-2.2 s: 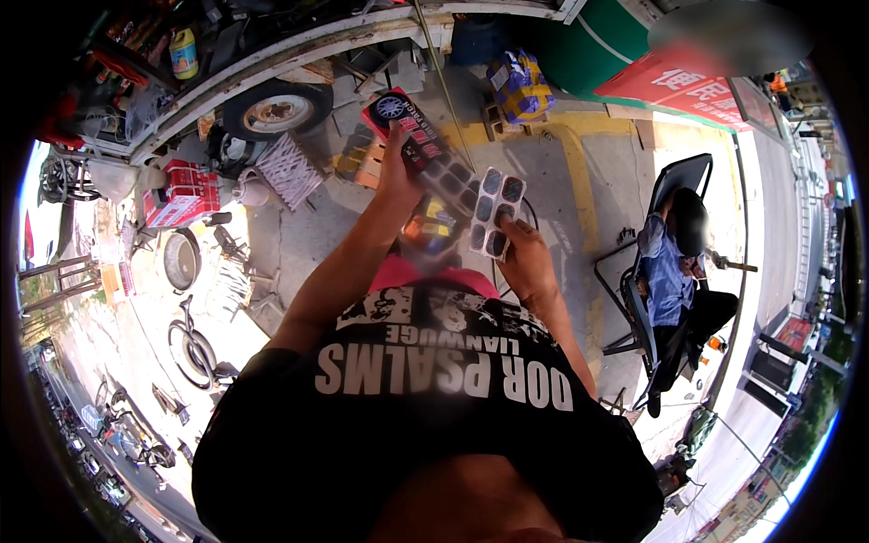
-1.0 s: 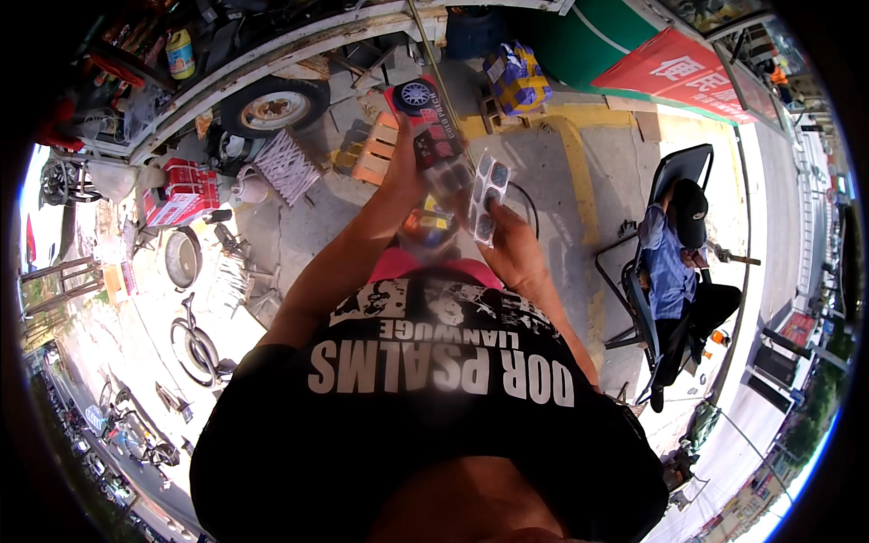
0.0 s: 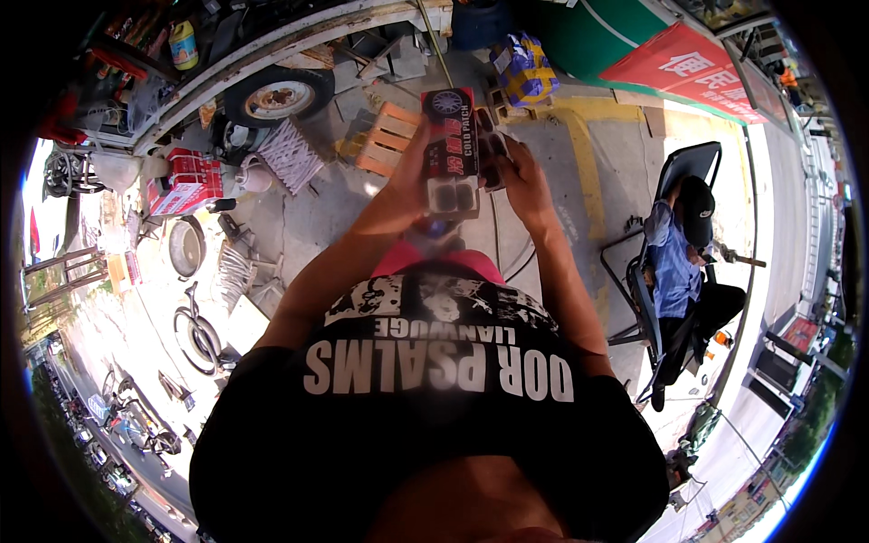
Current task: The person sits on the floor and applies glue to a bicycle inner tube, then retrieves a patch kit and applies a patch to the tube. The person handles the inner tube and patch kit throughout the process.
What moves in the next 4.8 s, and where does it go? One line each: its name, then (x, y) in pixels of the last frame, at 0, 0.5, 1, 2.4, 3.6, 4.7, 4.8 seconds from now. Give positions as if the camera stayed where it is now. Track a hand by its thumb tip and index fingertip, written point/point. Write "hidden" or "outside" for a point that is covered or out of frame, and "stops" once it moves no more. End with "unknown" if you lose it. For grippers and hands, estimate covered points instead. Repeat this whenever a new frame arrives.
red and black cold patch box: (449, 133) (433, 116) (390, 91) (352, 96) (324, 80) (346, 96) (366, 95)
silver sheet of black tire patches: (490, 147) (476, 118) (442, 88) (399, 90) (382, 74) (414, 102) (417, 105)
silver sheet of black tire patches: (454, 197) (452, 165) (434, 157) (398, 157) (391, 151) (427, 133) (380, 181)
left hand: (422, 113)/(474, 123) (406, 99)/(456, 97) (353, 83)/(410, 73) (314, 94)/(372, 74) (294, 85)/(347, 62) (314, 86)/(366, 78) (327, 82)/(383, 78)
right hand: (507, 154)/(499, 138) (476, 186)/(483, 154) (460, 201)/(461, 188) (418, 176)/(410, 172) (421, 169)/(408, 167) (458, 161)/(444, 139) (433, 172)/(414, 149)

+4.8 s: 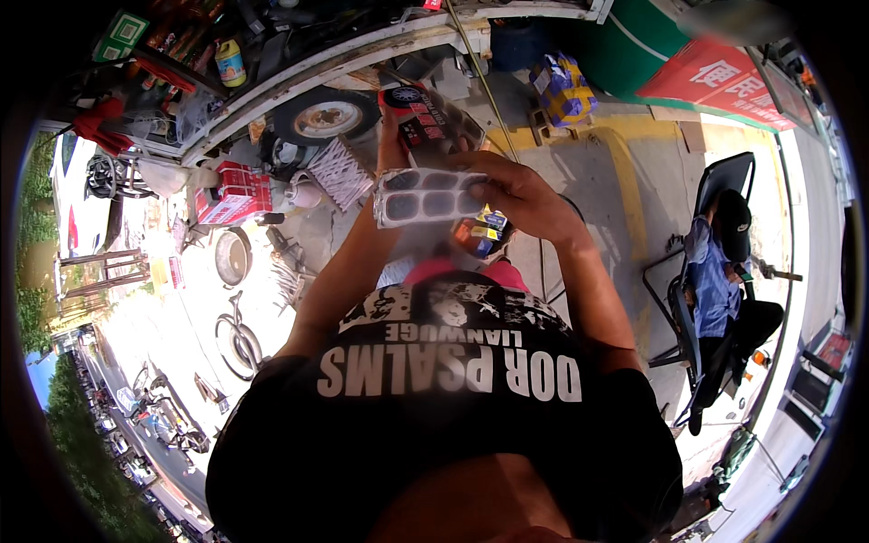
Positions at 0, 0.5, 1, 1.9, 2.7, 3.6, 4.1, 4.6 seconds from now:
silver sheet of black tire patches: (462, 126) (447, 116) (447, 112) (450, 119) (457, 127) (455, 119) (457, 122) (470, 128)
silver sheet of black tire patches: (430, 197) (426, 230) (465, 146) (434, 177) (436, 185) (439, 178) (441, 183) (452, 189)
left hand: (378, 104)/(429, 101) (370, 100)/(421, 95) (379, 102)/(424, 96) (373, 100)/(416, 93) (379, 102)/(424, 99) (378, 104)/(424, 96) (384, 105)/(429, 100) (399, 110)/(446, 105)
right hand: (480, 188)/(462, 167) (474, 216)/(457, 204) (518, 173)/(501, 152) (479, 225)/(462, 202) (473, 219)/(449, 186) (480, 221)/(450, 196) (480, 231)/(444, 195) (463, 206)/(449, 177)

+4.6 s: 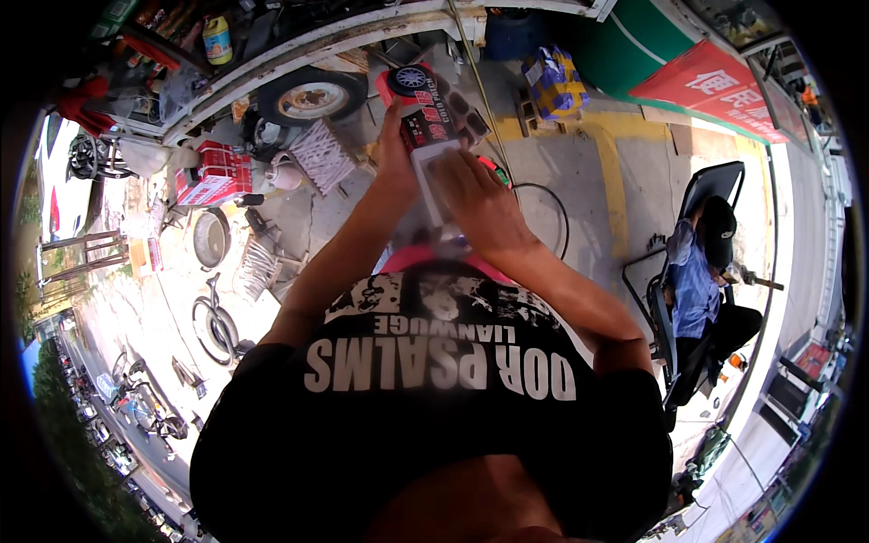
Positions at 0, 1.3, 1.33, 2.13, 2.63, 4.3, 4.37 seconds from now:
red and black cold patch box: (420, 109) (413, 101) (411, 102) (398, 118) (404, 149) (414, 228) (441, 232)
silver sheet of black tire patches: (464, 118) (464, 115) (464, 115) (438, 117) (405, 99) (359, 193) (360, 202)
silver sheet of black tire patches: (441, 181) (441, 190) (441, 190) (445, 183) (452, 200) hidden hidden
left hand: (393, 95)/(441, 93) (376, 98)/(437, 99) (378, 98)/(438, 101) (346, 98)/(413, 84) (365, 106)/(400, 94) (334, 193)/(359, 191) (336, 199)/(357, 197)
right hand: (451, 199)/(439, 168) (457, 200)/(447, 198) (455, 201)/(447, 198) (463, 207)/(459, 190) (467, 218)/(464, 206) (443, 223)/(437, 226) (452, 223)/(447, 228)

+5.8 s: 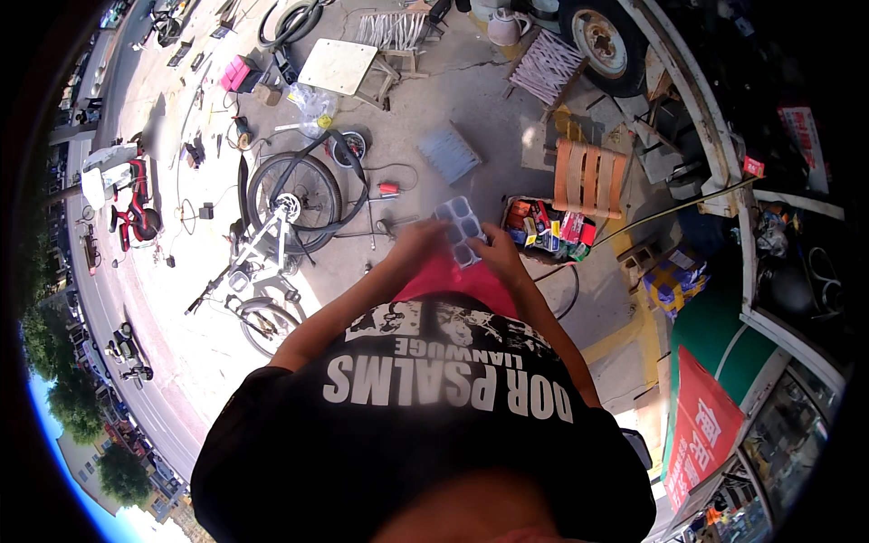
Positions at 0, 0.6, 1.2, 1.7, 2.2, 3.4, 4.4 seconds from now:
silver sheet of black tire patches: (462, 231) (374, 236) (308, 248) (320, 244) (338, 167) (304, 140) (303, 109)
left hand: (444, 223)/(449, 227) (353, 234)/(360, 227) (292, 257)/(296, 251) (307, 253)/(302, 248) (327, 183)/(328, 178) (301, 167)/(297, 158) (316, 138)/(305, 126)
right hand: (468, 239)/(469, 234) (388, 237)/(389, 235) (472, 188)/(476, 187) (436, 110)/(434, 106) (475, 52)/(477, 57) (303, 76)/(306, 77) (275, 95)/(276, 74)

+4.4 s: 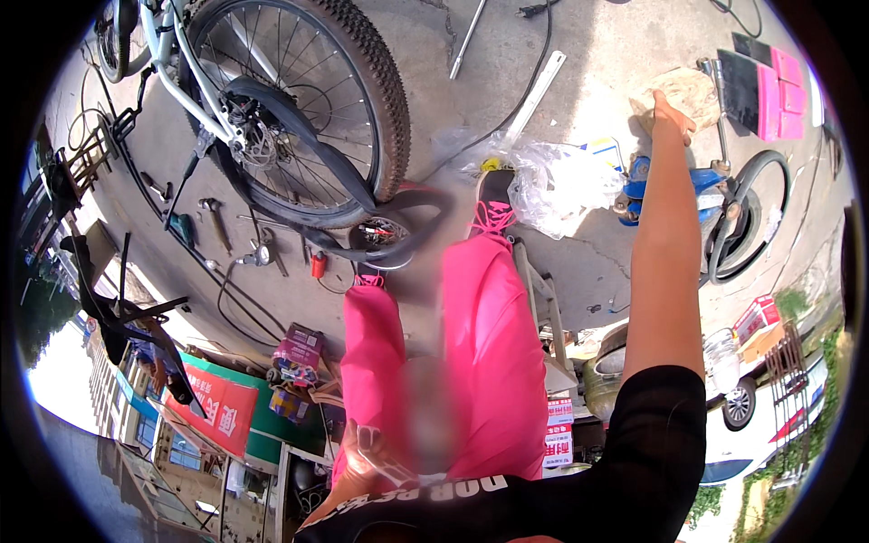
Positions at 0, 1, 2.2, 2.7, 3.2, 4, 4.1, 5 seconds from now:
silver sheet of black tire patches: (383, 462) hidden (292, 366) (300, 386) (275, 380) (213, 318) (200, 314) (250, 368)
wooden block: (679, 100) (441, 461) (367, 326) (420, 299) (419, 298) (419, 298) (419, 298) hidden
left hand: (342, 419)/(358, 443) (293, 418)/(308, 437) (274, 351)/(283, 360) (281, 367)/(288, 380) (251, 374)/(261, 382) (183, 318)/(194, 326) (174, 321)/(182, 323) (227, 370)/(233, 361)
right hand: (657, 93)/(694, 136) (470, 496)/(464, 450) (368, 342)/(386, 330) (418, 322)/(444, 303) (421, 344)/(428, 340) (415, 368)/(419, 364) (420, 364)/(425, 360) (320, 397)/(322, 387)

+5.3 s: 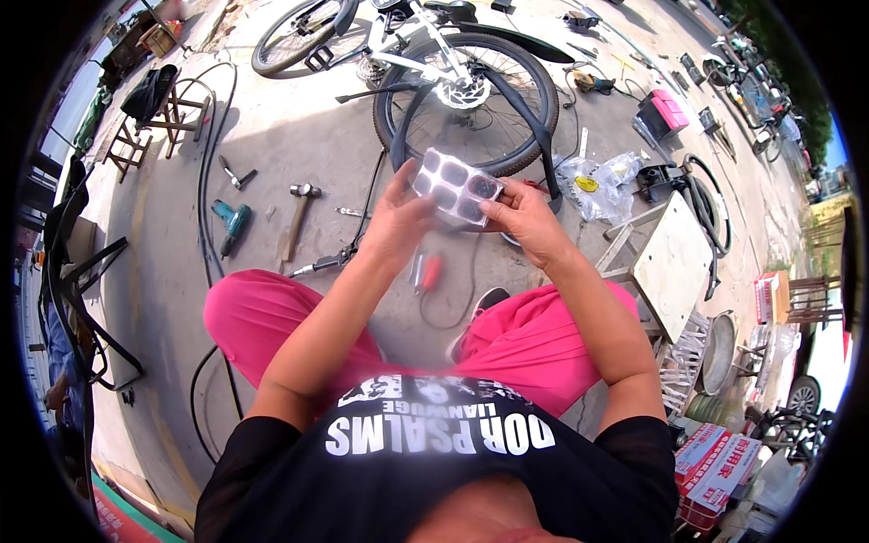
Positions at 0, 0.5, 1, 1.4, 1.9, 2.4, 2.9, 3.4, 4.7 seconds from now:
silver sheet of black tire patches: (456, 189) (442, 228) (447, 226) (448, 246) (443, 268) (443, 253) (447, 236) (438, 233) (516, 200)
left hand: (429, 192)/(424, 164) (437, 227)/(439, 225) (443, 217)/(446, 202) (444, 237)/(449, 224) (442, 251)/(439, 255) (441, 230)/(441, 241) (440, 222)/(442, 230) (435, 218)/(438, 220) (423, 237)/(427, 244)
right hand: (482, 201)/(473, 191) (471, 198)/(459, 209) (462, 209)/(452, 210) (462, 218)/(461, 221) (456, 249)/(458, 248) (447, 229)/(453, 234) (467, 192)/(466, 200) (475, 213)/(468, 218) (530, 195)/(526, 190)

